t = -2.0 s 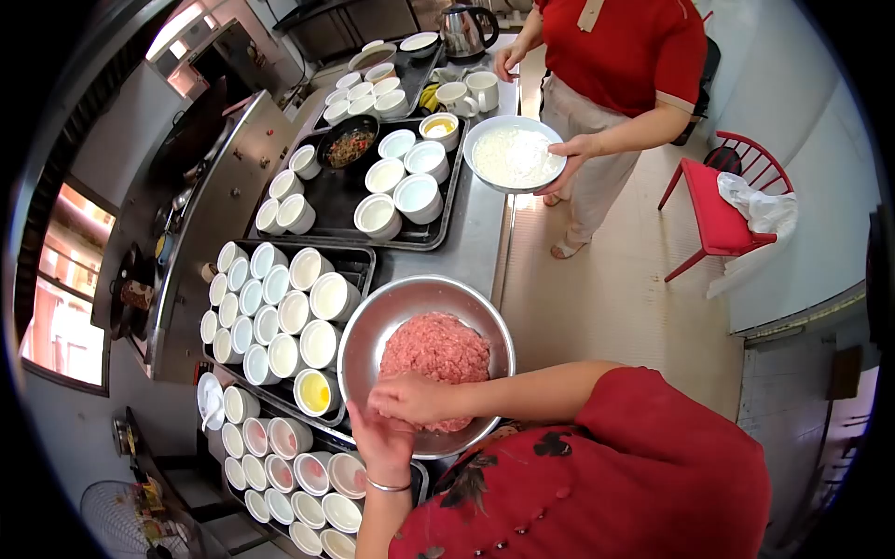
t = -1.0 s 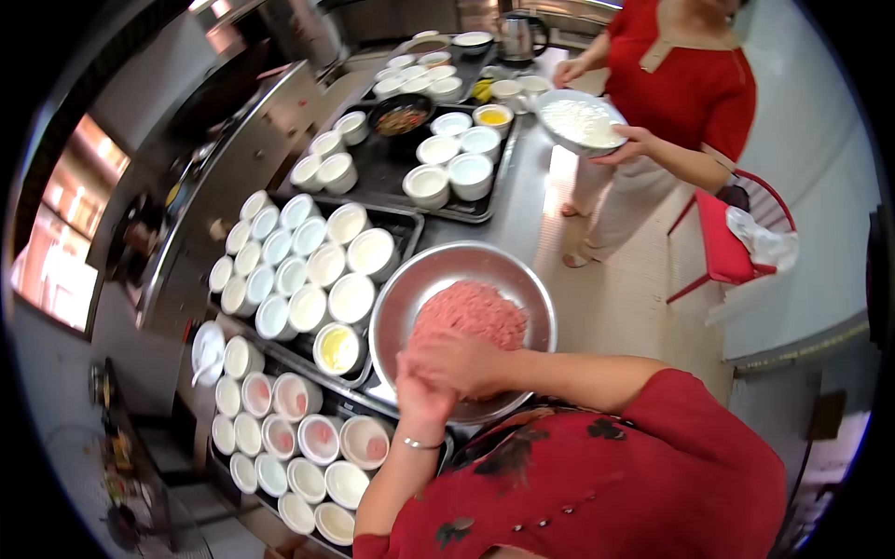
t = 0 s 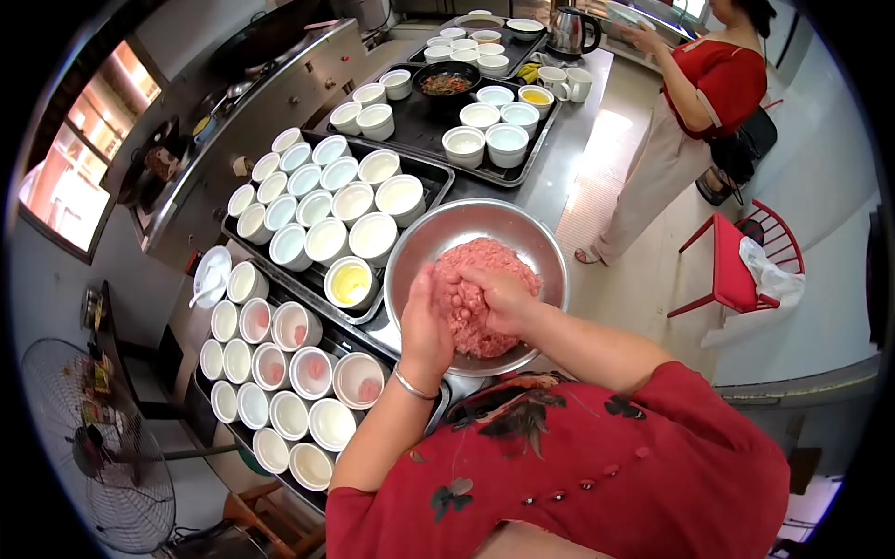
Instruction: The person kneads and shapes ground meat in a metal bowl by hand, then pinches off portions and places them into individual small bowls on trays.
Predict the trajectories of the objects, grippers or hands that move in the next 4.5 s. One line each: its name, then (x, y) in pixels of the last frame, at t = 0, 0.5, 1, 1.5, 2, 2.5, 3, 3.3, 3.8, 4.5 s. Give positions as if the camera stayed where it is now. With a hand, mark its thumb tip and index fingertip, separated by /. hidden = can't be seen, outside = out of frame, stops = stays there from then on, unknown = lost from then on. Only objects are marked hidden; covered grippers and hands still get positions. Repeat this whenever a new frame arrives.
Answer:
ground meat portion: (459, 299) (435, 306) (246, 291) (243, 275) (245, 283) stops
ground meat portion: hidden hidden hidden hidden (421, 304) (440, 304) (445, 315) (439, 323) (469, 305) (464, 296)
left hand: (420, 274)/(439, 262) (396, 286)/(418, 280) (244, 282)/(248, 278) (245, 277)/(241, 270) (386, 300)/(390, 294) (422, 282)/(447, 277) (441, 296)/(461, 291) (436, 306)/(446, 300) (483, 302)/(478, 278) (422, 277)/(460, 267)
right hand: (466, 263)/(451, 281) (434, 277)/(421, 287) (464, 257)/(460, 249) (468, 290)/(460, 274) (437, 304)/(434, 297) (451, 325)/(434, 305) (460, 321)/(439, 305) (457, 308)/(455, 303) (466, 272)/(448, 282) (467, 267)/(448, 278)

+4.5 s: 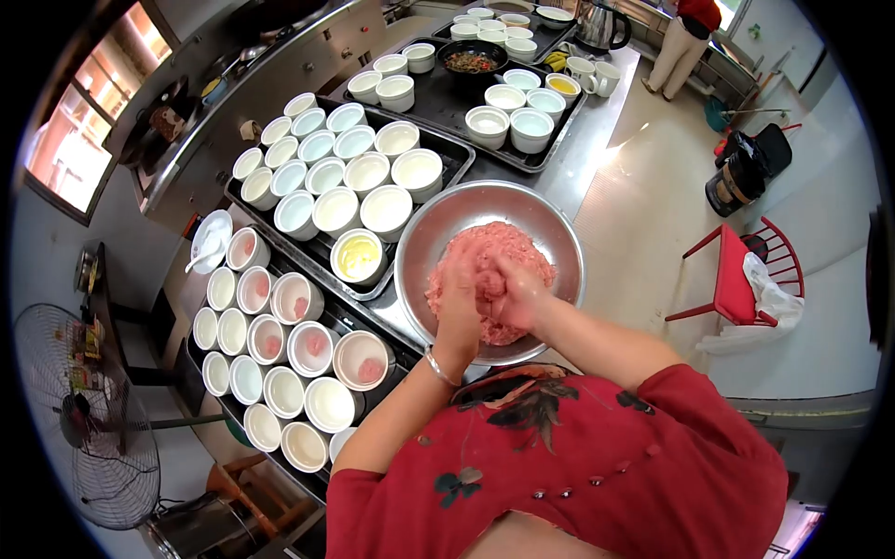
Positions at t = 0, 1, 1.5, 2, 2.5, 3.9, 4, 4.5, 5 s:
ground meat portion: (488, 284) (448, 286) (425, 298) (210, 284) (224, 291) stops
ground meat portion: hidden hidden hidden hidden hidden (474, 295) (478, 292) (498, 295) (472, 282)
left hand: (446, 260)/(485, 252) (420, 267)/(465, 255) (405, 277)/(439, 265) (215, 283)/(216, 276) (275, 258)/(278, 249) (470, 277)/(476, 258) (472, 275)/(472, 257) (506, 282)/(510, 271) (456, 250)/(470, 261)
right hand: (489, 253)/(469, 263) (473, 258)/(455, 258) (433, 304)/(424, 290) (488, 268)/(497, 271) (492, 296)/(489, 262) (512, 271)/(513, 262) (512, 277)/(513, 263) (508, 290)/(503, 271) (513, 277)/(513, 261)

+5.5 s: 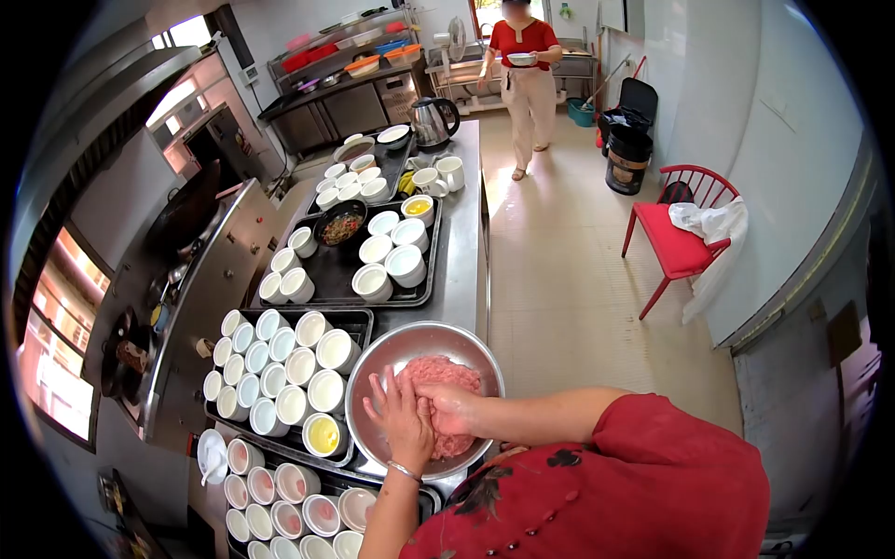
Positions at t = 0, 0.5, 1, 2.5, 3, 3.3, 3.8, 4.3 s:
ground meat portion: (424, 405) (418, 411) (415, 412) (405, 418) (408, 404) (418, 399) (424, 400) (408, 419)
left hand: (424, 397)/(403, 373) (399, 397)/(408, 385) (386, 400)/(416, 383) (385, 406)/(407, 393) (385, 401)/(393, 391) (383, 393)/(387, 380) (394, 392)/(405, 375) (382, 416)/(400, 405)
right hand: (411, 386)/(396, 389) (413, 373)/(401, 370) (409, 402)/(403, 396) (395, 417)/(391, 414) (408, 363)/(396, 367) (409, 382)/(400, 390) (413, 381)/(404, 394) (444, 291)/(442, 280)

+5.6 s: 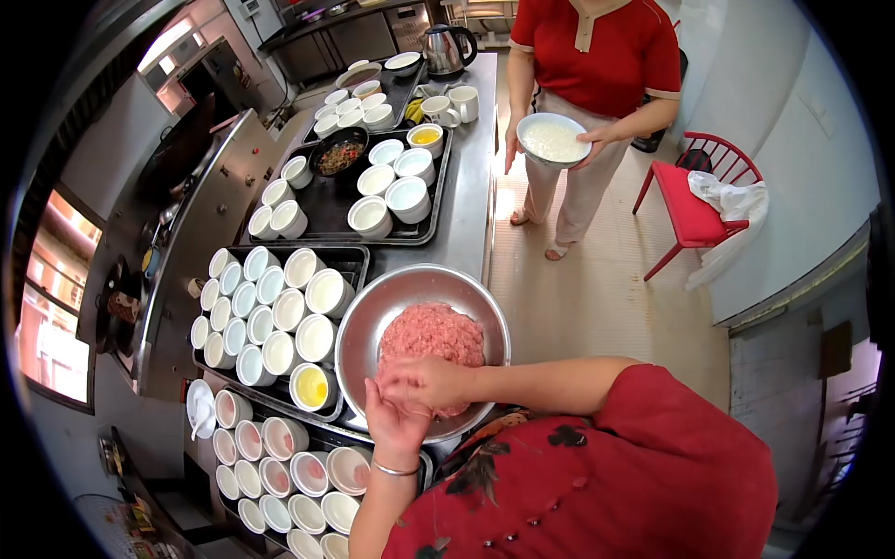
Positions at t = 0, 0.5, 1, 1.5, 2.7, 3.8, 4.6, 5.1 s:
ground meat portion: (400, 391) (390, 403) (263, 475) (251, 477) stops
ground meat portion: hidden hidden hidden hidden (388, 423) (422, 378) (426, 356) (396, 376)
left hand: (365, 378)/(393, 361) (360, 390)/(387, 378) (250, 470)/(253, 475) (249, 452)/(252, 449) (374, 406)/(382, 398) (419, 368)/(419, 352) (410, 348)/(406, 332) (367, 371)/(384, 356)
right hand: (393, 390)/(388, 383) (380, 393)/(375, 389) (402, 340)/(399, 350) (403, 397)/(379, 372) (388, 367)/(383, 361) (416, 347)/(398, 365) (412, 323)/(391, 342) (386, 378)/(368, 351)

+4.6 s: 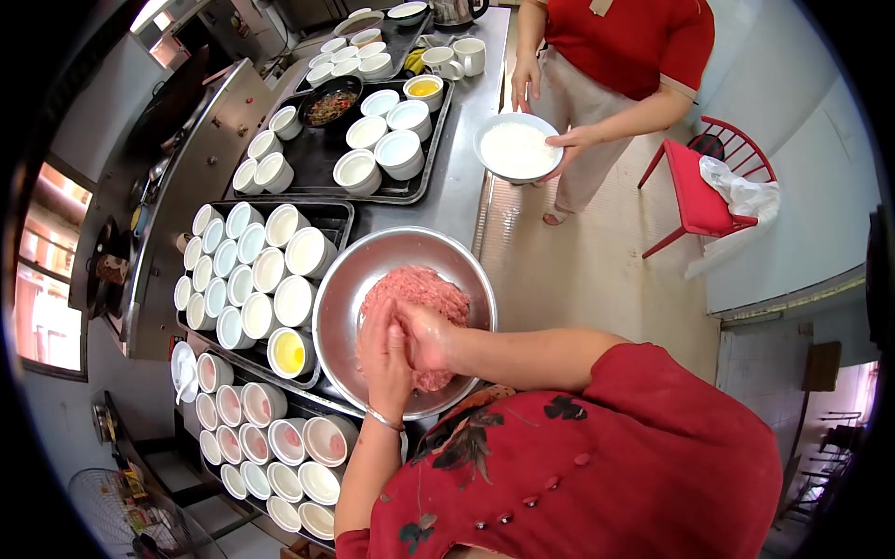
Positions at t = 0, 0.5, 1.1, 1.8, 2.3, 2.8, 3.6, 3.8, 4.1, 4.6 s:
ground meat portion: (401, 335) (369, 355) (354, 382) (245, 462) (208, 442) (212, 450) stops
left hand: (385, 326)/(382, 307) (341, 344)/(359, 328) (319, 376)/(344, 353) (237, 453)/(239, 452) (212, 444)/(208, 439) (235, 439)/(225, 428) (334, 369)/(345, 360) (342, 369)/(359, 362) (351, 368)/(364, 355) (334, 368)/(339, 360)
right hand: (390, 295)/(367, 314) (359, 355)/(342, 324) (349, 354)/(334, 351) (296, 381)/(289, 353) (388, 370)/(378, 354) (365, 373)/(362, 357) (371, 399)/(340, 363) (375, 386)/(366, 373) (378, 391)/(366, 378) (392, 349)/(387, 338)

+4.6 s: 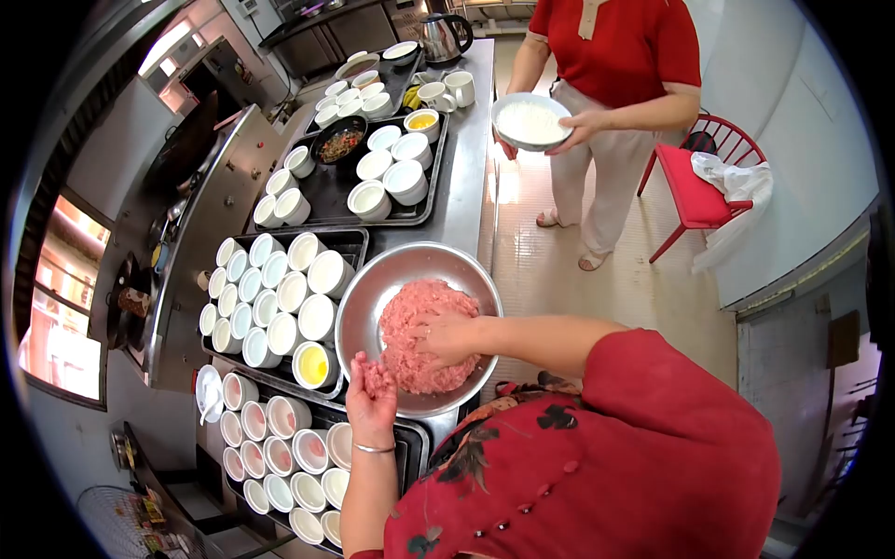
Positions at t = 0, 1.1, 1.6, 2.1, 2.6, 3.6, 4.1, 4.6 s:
ground meat portion: (375, 376) (368, 355) (383, 358) (383, 351) (355, 384) (314, 432) (256, 493) (246, 491)
left hand: (355, 363)/(359, 357) (354, 349)/(359, 338) (382, 360)/(382, 344) (374, 357)/(365, 346) (338, 372)/(369, 348) (307, 411)/(322, 393) (256, 491)/(253, 490) (267, 448)/(260, 437)
right hand: (408, 344)/(403, 336) (393, 333)/(381, 332) (389, 360)/(383, 350) (391, 318)/(381, 331) (361, 373)/(355, 366) (318, 405)/(313, 401) (393, 334)/(387, 322) (385, 379)/(385, 357)

